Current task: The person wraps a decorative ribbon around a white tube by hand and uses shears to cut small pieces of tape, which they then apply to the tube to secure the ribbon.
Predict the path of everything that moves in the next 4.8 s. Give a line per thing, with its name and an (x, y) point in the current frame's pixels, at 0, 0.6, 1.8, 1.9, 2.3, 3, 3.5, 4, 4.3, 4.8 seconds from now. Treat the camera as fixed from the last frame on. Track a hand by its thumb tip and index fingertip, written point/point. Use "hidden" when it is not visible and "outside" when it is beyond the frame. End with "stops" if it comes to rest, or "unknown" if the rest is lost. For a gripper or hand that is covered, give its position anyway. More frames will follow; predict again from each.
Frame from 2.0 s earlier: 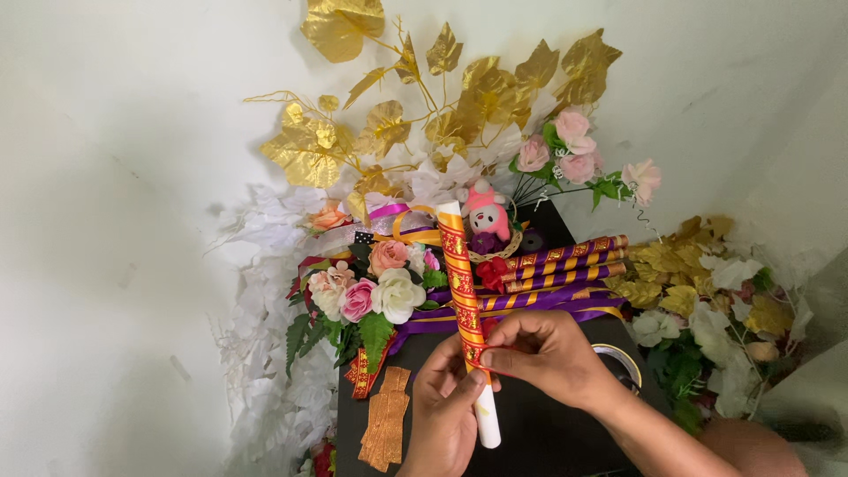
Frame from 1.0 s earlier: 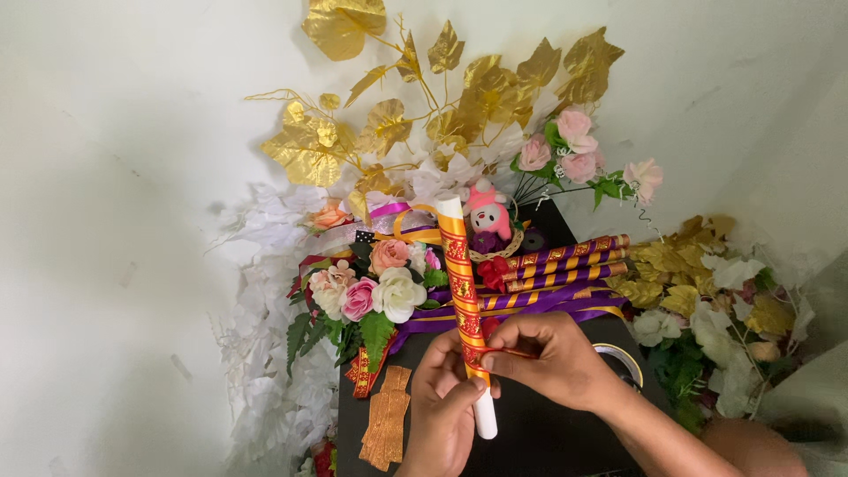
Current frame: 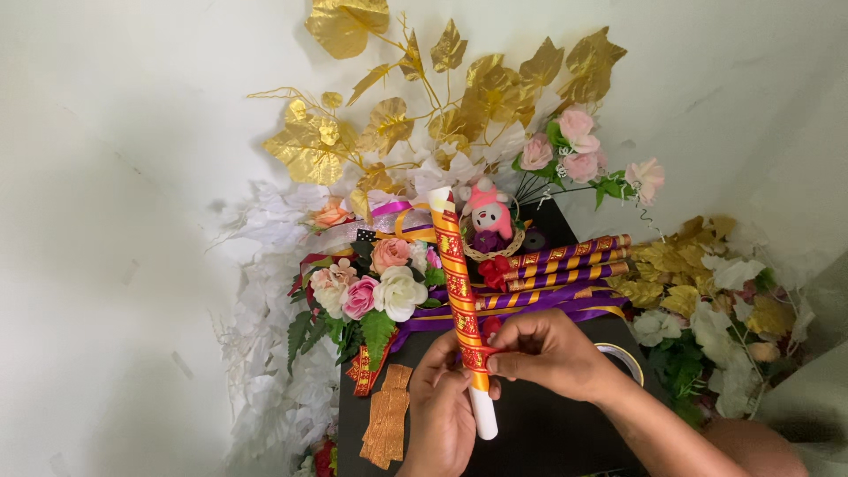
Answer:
white tube wrapped in red and gold ribbon: (464, 311) (466, 311) (457, 327) (458, 327) (462, 324) (432, 321) (433, 327) (420, 322) (420, 323) (427, 325)
left hand: (469, 368)/(472, 331) (469, 356)/(474, 331) (465, 350)/(463, 327) (467, 351)/(467, 329) (479, 359)/(472, 328) (448, 344)/(436, 302) (449, 342)/(438, 306) (437, 339)/(421, 300) (437, 342)/(423, 303) (438, 342)/(436, 317)
right hand: (486, 364)/(487, 366) (483, 364)/(494, 366) (474, 397)/(493, 385) (478, 400)/(492, 385) (478, 398)/(496, 368) (487, 367)/(491, 358) (477, 367)/(479, 351) (478, 385)/(478, 373) (481, 387)/(480, 377) (479, 375)/(475, 366)

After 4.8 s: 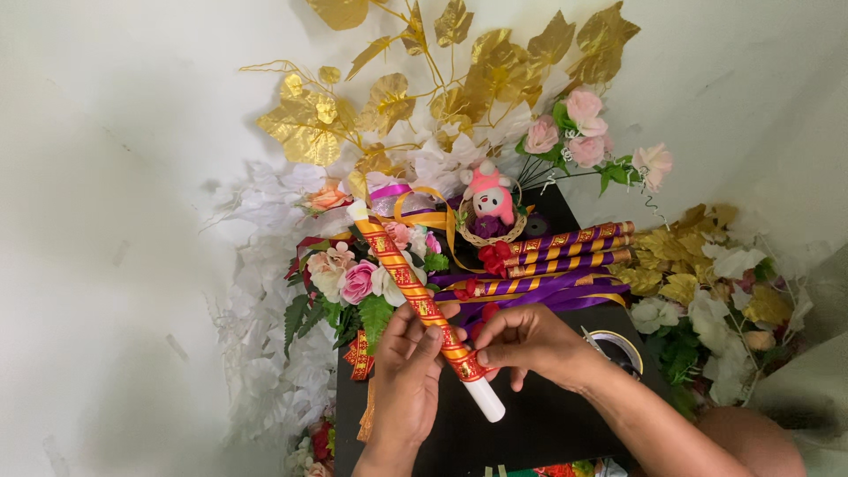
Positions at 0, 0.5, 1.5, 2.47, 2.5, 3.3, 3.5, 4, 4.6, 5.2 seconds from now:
white tube wrapped in red and gold ribbon: (427, 310) (415, 306) (387, 314) (378, 337) (378, 336) (378, 327) (392, 339) (401, 329) (410, 331) (420, 326)
small strip of pale yellow tape: hidden hidden hidden (500, 472) (500, 472) (500, 472) (500, 472) (499, 471) (512, 405) (485, 371)
left hand: (437, 328)/(436, 302) (424, 328)/(415, 294) (412, 349)/(411, 308) (448, 367)/(405, 304) (447, 366)/(404, 303) (434, 366)/(423, 332) (444, 382)/(432, 342) (447, 373)/(438, 336) (453, 377)/(448, 343) (454, 374)/(451, 346)
right hand: (478, 361)/(474, 352) (461, 358)/(457, 347) (446, 389)/(430, 369) (459, 378)/(459, 352) (460, 377)/(457, 354) (473, 387)/(476, 345) (515, 461)/(509, 423) (502, 465)/(497, 461) (519, 413)/(518, 410) (488, 383)/(490, 371)

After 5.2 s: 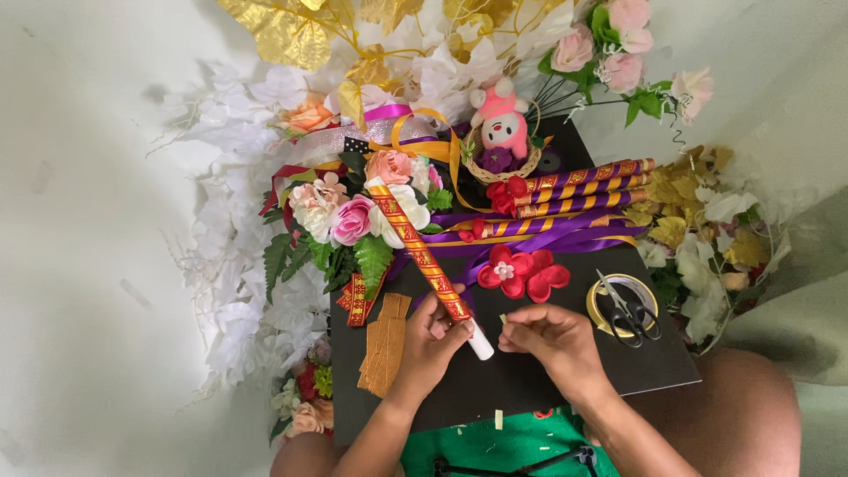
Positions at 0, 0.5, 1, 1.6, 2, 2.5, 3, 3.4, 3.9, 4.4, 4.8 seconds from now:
white tube wrapped in red and gold ribbon: (431, 272) (436, 270) (443, 272) (446, 272) (450, 273) (457, 277) (462, 284) (466, 295) (504, 269) (495, 300) (478, 302)
small strip of pale yellow tape: (504, 319) (483, 331) hidden hidden hidden hidden hidden hidden hidden (550, 332) (538, 329)
left hand: (471, 322)/(465, 293) (475, 328)/(471, 296) (477, 328)/(477, 297) (481, 327)/(479, 308) (485, 336)/(485, 297) (483, 347)/(487, 299) (487, 356)/(497, 312) (508, 352)/(502, 310) (352, 290)/(357, 280) (391, 340)/(387, 322) (390, 329)/(396, 325)
right hand: (507, 331)/(509, 320) (488, 340)/(477, 319) (480, 342)/(473, 303) (484, 337)/(485, 305) (484, 340)/(489, 306) (491, 351)/(496, 312) (507, 352)/(508, 324) (511, 380)/(509, 354) (554, 350)/(548, 341) (561, 354)/(561, 338) (550, 353)/(551, 324)

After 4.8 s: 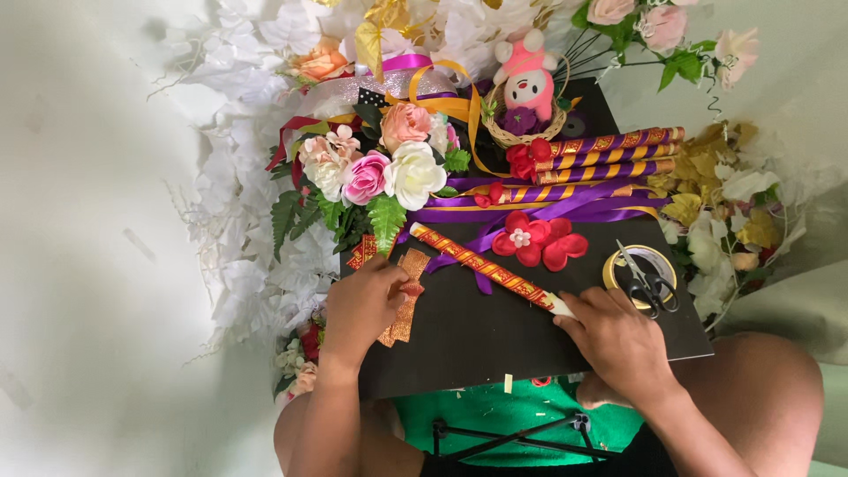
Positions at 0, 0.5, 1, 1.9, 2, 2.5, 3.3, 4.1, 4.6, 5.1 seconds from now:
black-handled scissors: (641, 281) (641, 281) (634, 282) (723, 377) (705, 375) (649, 328) (608, 310) (630, 301) (656, 385) (652, 398)
roll of yellow tape: (639, 277) (639, 277) (639, 277) (642, 375) (628, 377) (609, 359) (631, 401) (623, 401) (636, 424) (652, 439)
left hand: (399, 293)/(405, 289) (409, 283)/(417, 250) (561, 301)/(590, 289) (627, 318)/(638, 317) (605, 318)/(612, 323) (654, 414)/(617, 314) (650, 441)/(608, 349) (631, 451)/(595, 338) outside/(615, 362) outside/(635, 376)
right hand: (560, 324)/(563, 295) (632, 310)/(634, 298) (643, 298)/(644, 271) (662, 381)/(689, 354) (650, 374)/(663, 344) (608, 339)/(621, 322) (591, 341)/(595, 313) (611, 339)/(574, 288) (687, 454)/(654, 402) (678, 464)/(673, 398)

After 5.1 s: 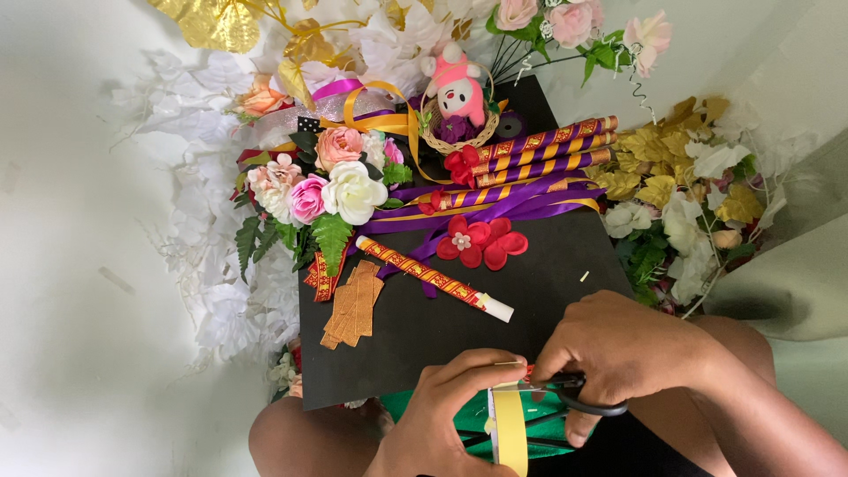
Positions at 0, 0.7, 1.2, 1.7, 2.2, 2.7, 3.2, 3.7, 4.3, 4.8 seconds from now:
black-handled scissors: (556, 388) (559, 366) (572, 299) (505, 337) (527, 307) (492, 371) (490, 367) (491, 367) (516, 400) (517, 388)
roll of yellow tape: (507, 427) (504, 352) (590, 277) stops
wide piece of pale yellow tape: hidden (462, 317) (442, 326) (467, 342) (454, 325) (459, 325) (460, 330) (457, 330) (454, 304) (437, 302)
small strip of pale yellow tape: hidden hidden hidden hidden hidden hidden hidden hidden (477, 368) (465, 345)
left hand: (525, 468)/(525, 368) (502, 424)/(478, 318) (440, 329)/(445, 303) (473, 346)/(472, 304) (454, 326)/(457, 323) (459, 325)/(462, 333) (463, 332)/(465, 336) (462, 335)/(464, 340) (459, 355)/(453, 302) (453, 337)/(437, 295)
right hand: (576, 450)/(577, 386) (516, 380)/(524, 358) (564, 310)/(565, 280) (484, 342)/(479, 322) (483, 325)/(486, 294) (460, 401)/(468, 372) (457, 398)/(462, 373) (457, 400)/(459, 376) (489, 452)/(489, 398) (482, 415)/(479, 366)

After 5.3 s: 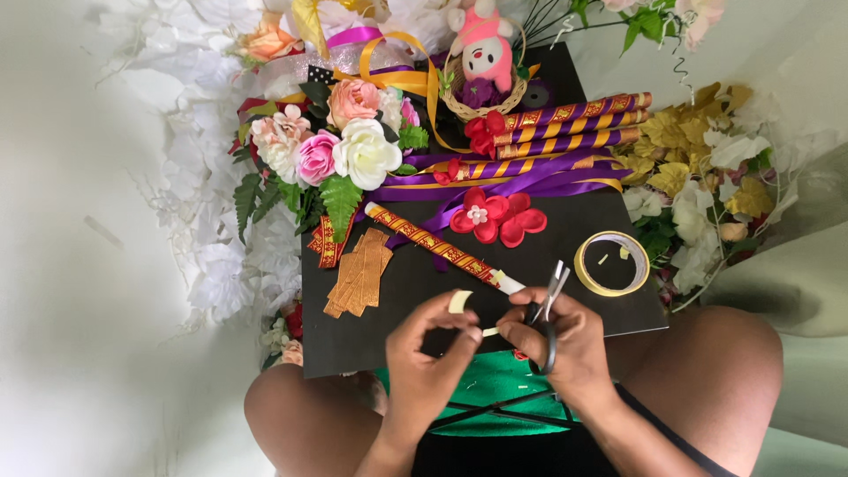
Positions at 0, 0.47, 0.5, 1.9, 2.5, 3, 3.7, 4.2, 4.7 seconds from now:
black-handled scissors: (545, 315) (466, 345) (466, 345) (501, 351) (495, 350) (489, 347) (521, 387) (547, 365) (547, 321)
wide piece of pale yellow tape: (458, 301) (426, 296) (425, 296) (465, 307) (471, 311) (465, 310) (487, 315) (467, 301) (480, 312)
small strip of pale yellow tape: (490, 331) (462, 359) (462, 359) (480, 356) stops
small strip of pale yellow tape: hidden hidden hidden hidden hidden hidden (484, 355) (479, 334) (495, 330)
left hand: (477, 329)/(463, 297) (433, 309)/(431, 297) (433, 308)/(431, 297) (462, 310)/(463, 308) (468, 314)/(473, 310) (465, 314)/(464, 306) (469, 346)/(487, 313) (468, 325)/(467, 297) (481, 329)/(483, 307)
right hand: (503, 329)/(511, 302) (481, 348)/(466, 341) (482, 349)/(465, 341) (466, 372)/(480, 349) (459, 374)/(469, 351) (453, 371)/(471, 362) (493, 434)/(500, 392) (514, 390)/(522, 374) (502, 331)/(520, 315)

